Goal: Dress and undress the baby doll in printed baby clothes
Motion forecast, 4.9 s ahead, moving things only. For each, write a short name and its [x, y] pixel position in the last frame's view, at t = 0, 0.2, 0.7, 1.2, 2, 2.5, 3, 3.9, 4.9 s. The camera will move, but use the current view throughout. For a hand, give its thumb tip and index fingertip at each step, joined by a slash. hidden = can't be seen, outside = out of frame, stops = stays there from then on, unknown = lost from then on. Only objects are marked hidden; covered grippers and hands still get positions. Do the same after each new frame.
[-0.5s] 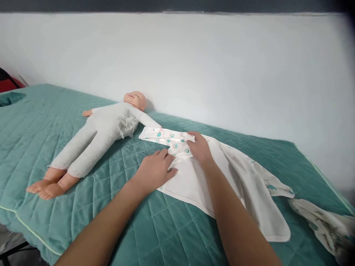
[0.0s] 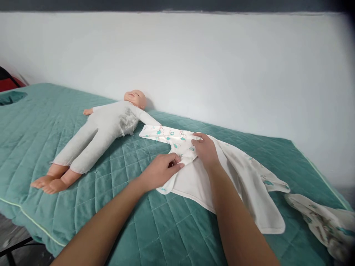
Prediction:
white printed baby shirt: [214, 170] [208, 173] [207, 169] [203, 168] [201, 169] [201, 169] [200, 169] [202, 172] [202, 172]
baby doll with white cloth body: [105, 127] [105, 127] [105, 127] [105, 127] [105, 127] [105, 127] [105, 127] [105, 127] [75, 100]
left hand: [182, 163]/[177, 168] [175, 151]/[170, 160] [159, 154]/[161, 143] [150, 147]/[154, 137] [177, 168]/[178, 152] [172, 159]/[172, 148] [174, 156]/[175, 145] [172, 144]/[172, 137] [69, 94]/[84, 108]
right hand: [192, 141]/[192, 136] [192, 138]/[192, 133] [178, 141]/[181, 130] [174, 143]/[172, 133] unknown

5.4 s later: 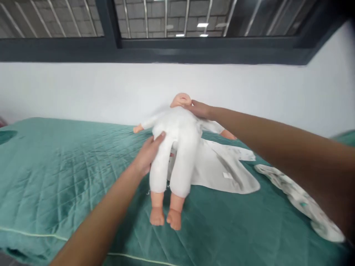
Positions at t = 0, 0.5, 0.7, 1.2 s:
white printed baby shirt: [211, 166] [211, 166] [227, 174] [179, 170]
baby doll with white cloth body: [176, 137] [203, 155] stops
left hand: [166, 132]/[169, 137] [189, 148]/[191, 161] [182, 147]/[181, 153] [175, 148]/[174, 147]
right hand: [180, 105]/[178, 104] [204, 130]/[208, 124] [204, 127]/[206, 123] [176, 144]/[174, 140]

